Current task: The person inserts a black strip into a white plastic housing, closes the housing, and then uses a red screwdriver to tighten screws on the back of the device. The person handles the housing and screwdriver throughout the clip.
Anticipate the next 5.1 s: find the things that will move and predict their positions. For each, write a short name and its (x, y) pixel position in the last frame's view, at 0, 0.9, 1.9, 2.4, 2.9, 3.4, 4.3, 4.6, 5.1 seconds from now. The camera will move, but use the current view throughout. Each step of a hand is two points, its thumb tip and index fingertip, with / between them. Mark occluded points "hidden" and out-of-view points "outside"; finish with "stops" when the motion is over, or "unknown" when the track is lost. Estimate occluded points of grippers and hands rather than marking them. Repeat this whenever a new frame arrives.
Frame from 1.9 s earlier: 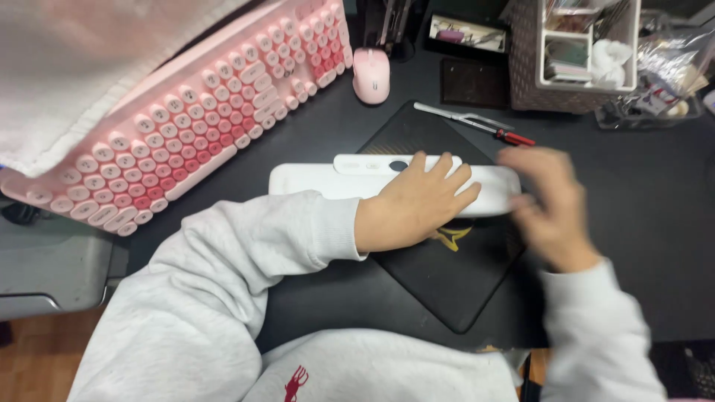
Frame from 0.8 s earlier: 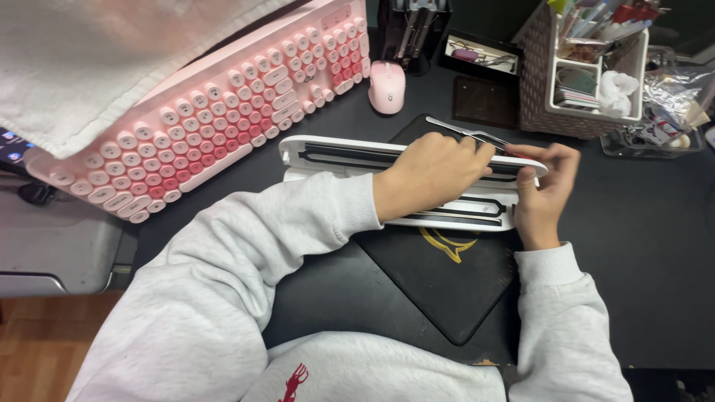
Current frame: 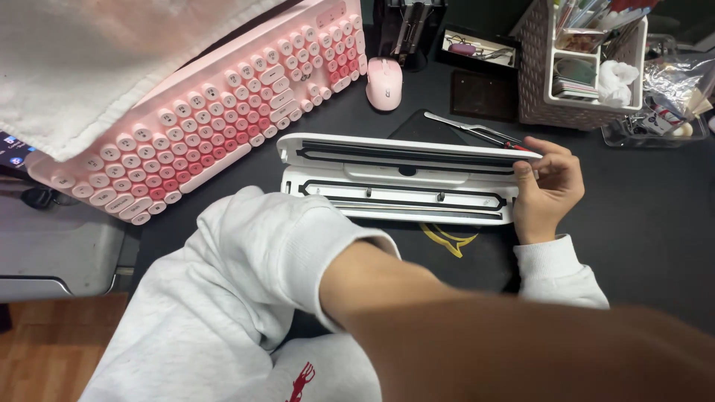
black rubber strip: (407, 155) (407, 155) (407, 155) (407, 155) (407, 155) (407, 155) (407, 155) (407, 155) (390, 151)
left hand: (613, 280)/(666, 233) (560, 275)/(594, 252) (481, 159)/(491, 149) (484, 156)/(488, 152) (483, 156)/(490, 151) (480, 158)/(488, 155) (480, 157)/(487, 153) (497, 166)/(489, 152) (486, 163)/(488, 150)
right hand: (519, 156)/(537, 170) (522, 163)/(537, 171) (518, 159)/(527, 168) (519, 159)/(526, 171) (519, 164)/(523, 175) (518, 168)/(525, 183) (511, 164)/(527, 168) (511, 170)/(526, 171) (501, 167)/(519, 166)

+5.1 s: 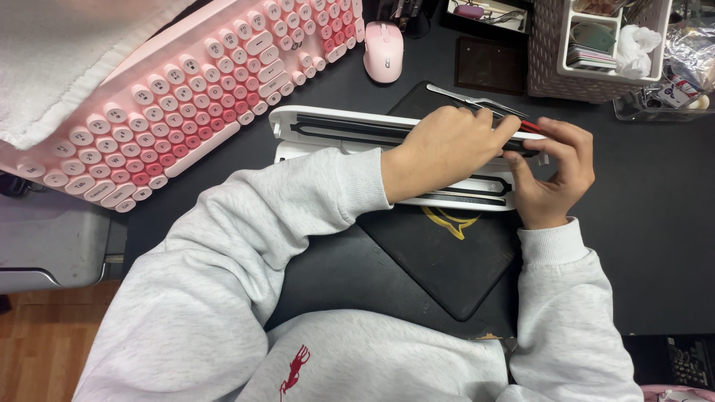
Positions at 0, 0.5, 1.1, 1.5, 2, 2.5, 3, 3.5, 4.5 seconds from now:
white plastic sealer housing: (407, 159) (400, 159) (401, 165) (402, 168) (399, 172) (399, 172) (400, 171) (412, 172) (422, 172)
black rubber strip: (393, 131) (381, 132) (400, 138) (403, 141) (400, 146) (401, 146) (401, 145) (414, 146) (424, 145)
left hand: (494, 140)/(497, 127) (482, 149)/(467, 130) (484, 153)/(470, 131) (484, 158)/(468, 137) (482, 154)/(480, 134) (481, 154)/(480, 134) (476, 154)/(479, 132) (472, 158)/(480, 131) (477, 150)/(485, 129)
right hand: (511, 145)/(530, 144) (518, 143)/(528, 146) (526, 157)/(530, 153) (521, 158)/(528, 152) (499, 152)/(514, 150) (496, 151)/(509, 149) (498, 154)/(510, 151) (510, 156)/(520, 153) (509, 151)/(527, 150)

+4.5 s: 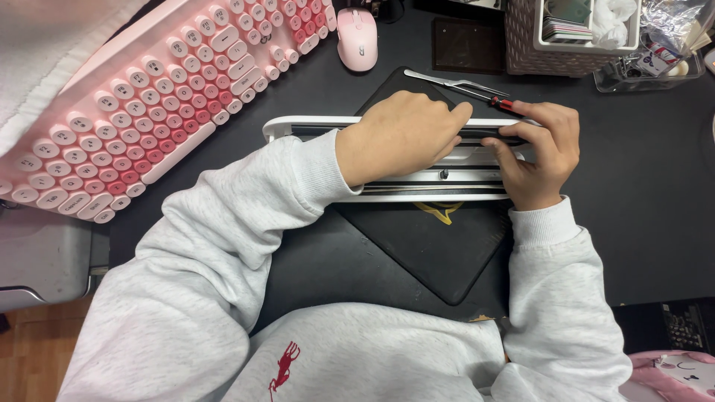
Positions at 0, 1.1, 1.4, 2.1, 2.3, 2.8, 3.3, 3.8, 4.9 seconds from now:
white plastic sealer housing: (402, 160) (402, 159) (402, 159) (406, 159) (408, 159) (408, 160) (411, 160) (427, 157) (427, 155)
black rubber strip: (402, 132) (402, 131) (402, 132) (405, 133) (408, 132) (407, 132) (449, 136) (450, 133) (465, 130)
left hand: (455, 133)/(462, 112) (455, 132)/(459, 115) (455, 132)/(459, 115) (455, 134)/(457, 119) (454, 134)/(455, 119) (448, 137)/(454, 119) (435, 145)/(423, 126) (433, 134)/(422, 123) (462, 139)/(441, 117)
right hand: (486, 132)/(504, 130) (480, 132)/(492, 126) (479, 132)/(491, 130) (474, 133)/(486, 131) (475, 132)/(485, 130) (476, 134)/(486, 130) (485, 127)/(491, 135) (505, 122)/(509, 130) (486, 129)/(508, 131)

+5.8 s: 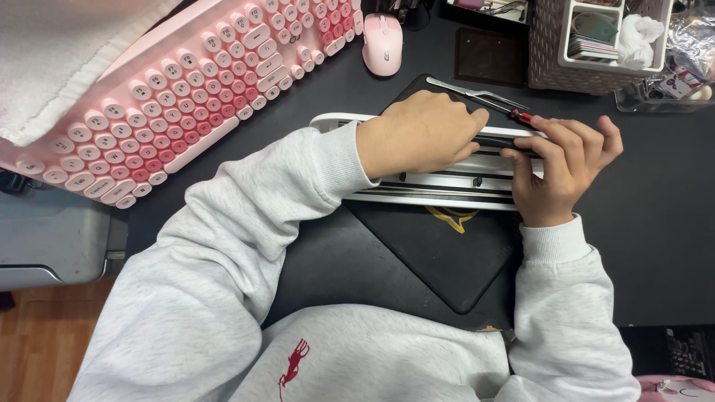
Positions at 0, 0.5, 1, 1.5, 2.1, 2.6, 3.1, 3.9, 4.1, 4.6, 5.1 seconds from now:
black rubber strip: (486, 142) (485, 141) (483, 143) (483, 144) (484, 142) (482, 144) (483, 144) (482, 143) (477, 144) (470, 144) (467, 144)
left hand: (476, 146)/(462, 127) (474, 147)/(462, 126) (475, 147)/(464, 127) (472, 147)/(468, 125) (473, 147)/(463, 128) (471, 152)/(463, 129) (473, 151)/(464, 129) (473, 150)/(465, 130) (471, 155)/(459, 133) (461, 150)/(446, 132) (460, 150)/(446, 133)
right hand: (509, 137)/(522, 141) (507, 143)/(522, 142) (492, 137)/(508, 138) (493, 137)/(509, 142) (496, 138)/(512, 143) (501, 139)/(516, 143) (501, 140)/(522, 143) (493, 145)/(510, 140) (496, 142)/(508, 142) (495, 146)/(506, 145) (495, 153)/(508, 147)

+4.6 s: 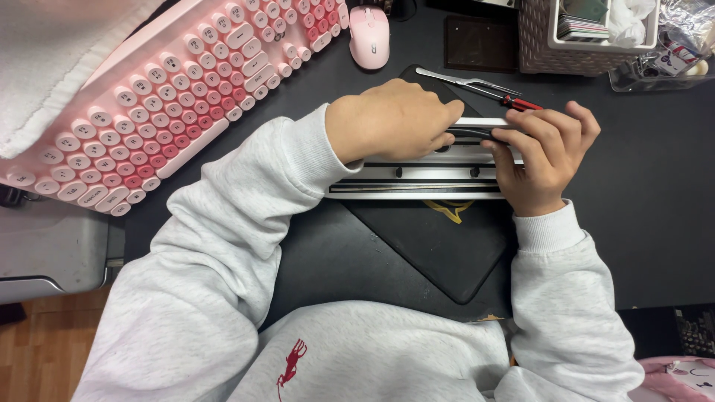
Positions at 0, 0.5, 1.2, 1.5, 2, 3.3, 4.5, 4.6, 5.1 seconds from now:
black rubber strip: (461, 133) (458, 133) (454, 132) (454, 132) (452, 132) (446, 132) (437, 127) stops
left hand: (452, 139)/(437, 122) (452, 140)/(437, 123) (446, 141)/(437, 123) (446, 142)/(437, 123) (446, 141)/(440, 122) (436, 131)/(399, 128) (457, 114)/(445, 122) (457, 116)/(447, 118) (458, 110)/(442, 118)
right hand: (486, 133)/(497, 131) (487, 140)/(499, 134) (471, 131)/(479, 128) (472, 135)/(478, 129) (465, 134)/(474, 127) (460, 135)/(466, 129) (446, 125)/(457, 123) (442, 126)/(455, 123) (434, 130)/(452, 120)

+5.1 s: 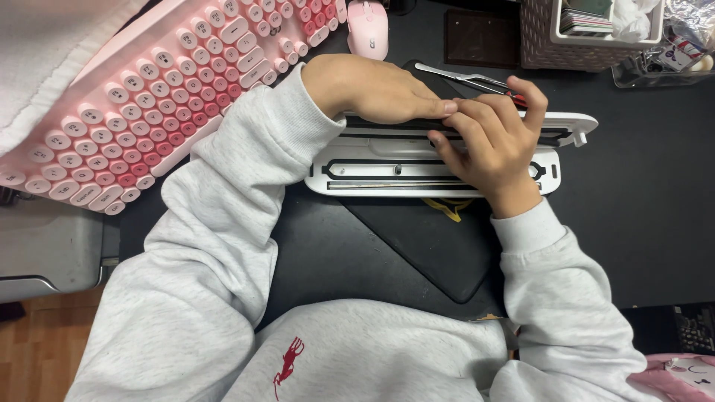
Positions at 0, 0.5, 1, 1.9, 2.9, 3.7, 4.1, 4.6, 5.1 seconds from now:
right hand: (435, 128)/(453, 118) (433, 127)/(450, 118) (433, 130)/(453, 122) (440, 128)/(451, 121) (443, 126)/(453, 121) (444, 134)/(456, 128) (442, 138)/(456, 131) stops

